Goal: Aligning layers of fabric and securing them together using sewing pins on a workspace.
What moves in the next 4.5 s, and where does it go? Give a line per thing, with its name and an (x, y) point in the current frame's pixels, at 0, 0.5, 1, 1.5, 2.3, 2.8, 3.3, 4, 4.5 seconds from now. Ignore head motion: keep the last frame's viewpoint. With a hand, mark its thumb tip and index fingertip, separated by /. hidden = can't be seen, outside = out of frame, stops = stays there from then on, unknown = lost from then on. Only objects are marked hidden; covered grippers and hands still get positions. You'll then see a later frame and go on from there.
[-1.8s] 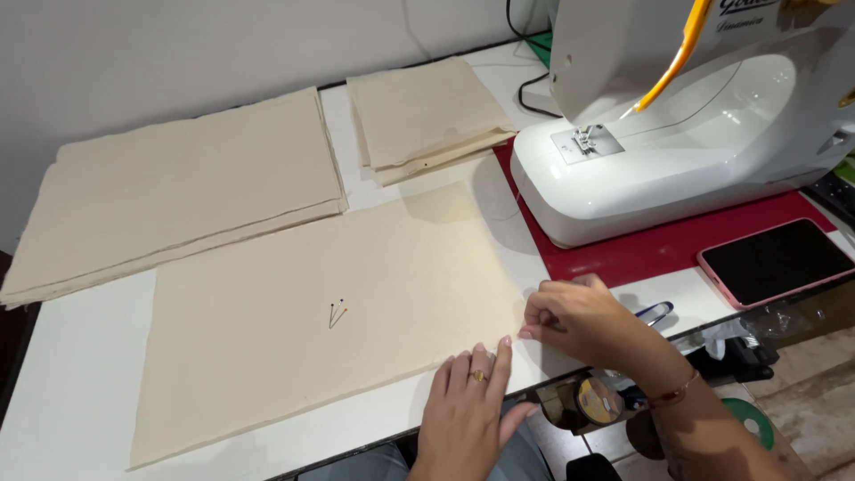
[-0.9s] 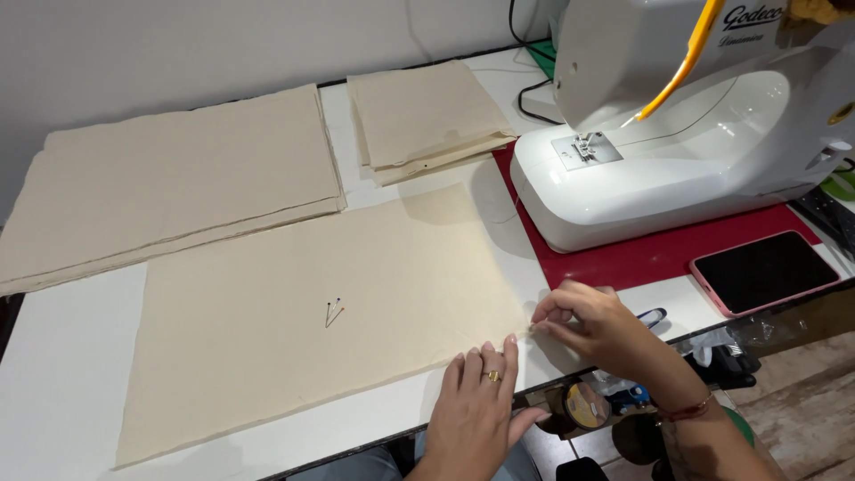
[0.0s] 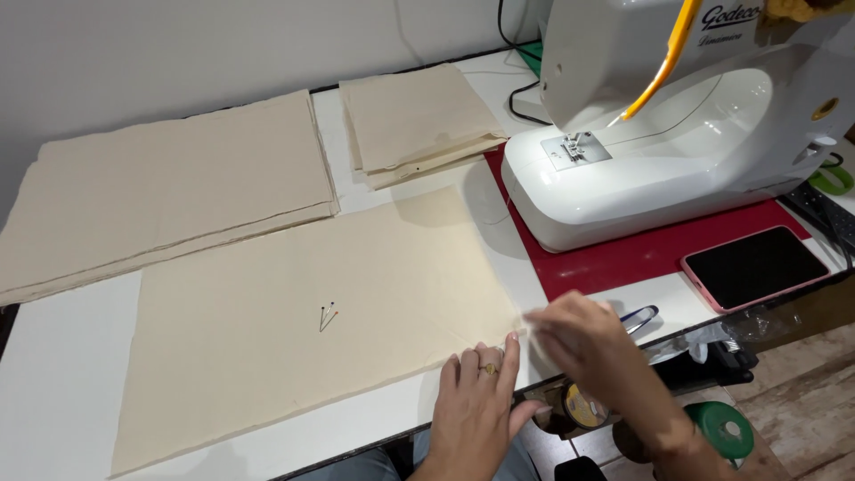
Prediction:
blue thread snips: (633, 321) (615, 333) (608, 271) (565, 293) stops
cream fabric panel with folded hem: (318, 321) (318, 321) (318, 321) (318, 321) (299, 334) (315, 326) (318, 325) stops
left hand: (544, 406)/(513, 335) (536, 402)/(512, 338) (519, 396)/(515, 337) (458, 451)/(464, 433) outside outside (111, 477)/(95, 479) (117, 462)/(100, 471) outside/(130, 456)
right hand: (540, 339)/(527, 322) (632, 338)/(608, 304) (633, 284)/(622, 261) (468, 360)/(445, 352) outside (141, 479)/(162, 464) (138, 458)/(167, 461) (133, 458)/(166, 457) (150, 462)/(174, 454)

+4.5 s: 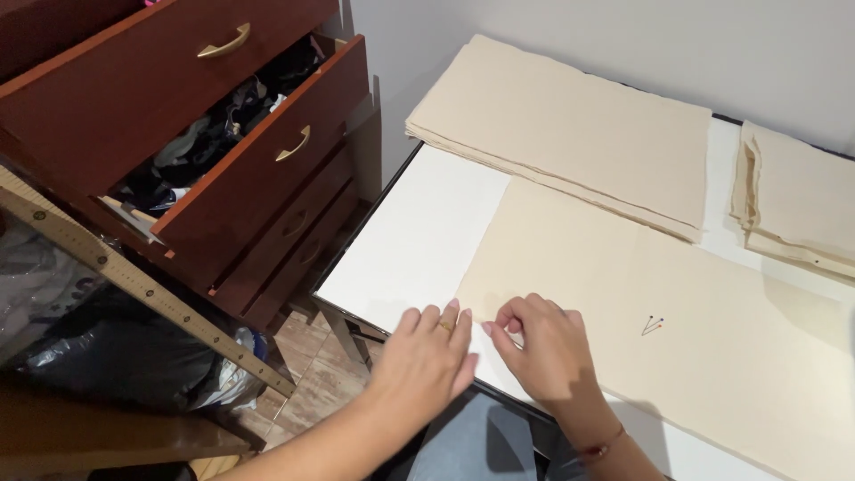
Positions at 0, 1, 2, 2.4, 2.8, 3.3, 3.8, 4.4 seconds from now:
ball-head sewing pin: (652, 326) (652, 326) (658, 306) (517, 333) (508, 333) (496, 328) stops
left hand: (480, 357)/(470, 308) (509, 428)/(524, 332) (506, 428)/(522, 333) (508, 418)/(520, 327) (509, 415)/(508, 323) (499, 395)/(471, 313) (495, 389)/(472, 313) (493, 385)/(474, 315)
right hand: (488, 325)/(502, 334) (548, 349)/(554, 354) (669, 313)/(670, 323) (526, 339)/(520, 333) (523, 338)/(520, 343) (521, 336)/(505, 337) (521, 332)/(509, 334) (525, 337)/(515, 347)

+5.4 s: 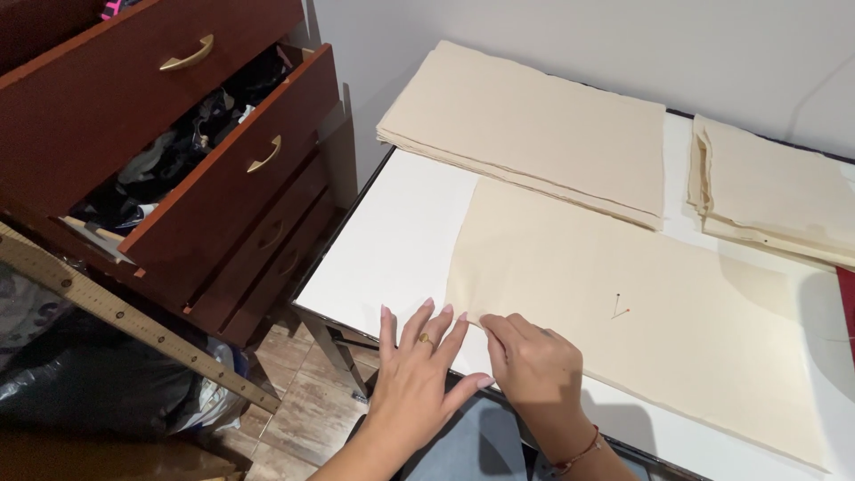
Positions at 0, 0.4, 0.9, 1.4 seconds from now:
left hand: (492, 378)/(465, 320) (490, 374)/(476, 324) (463, 362)/(443, 317) (464, 354)/(447, 307)
right hand: (494, 321)/(485, 323) (493, 322)/(484, 324) (490, 341)/(484, 326) (505, 358)/(506, 329)

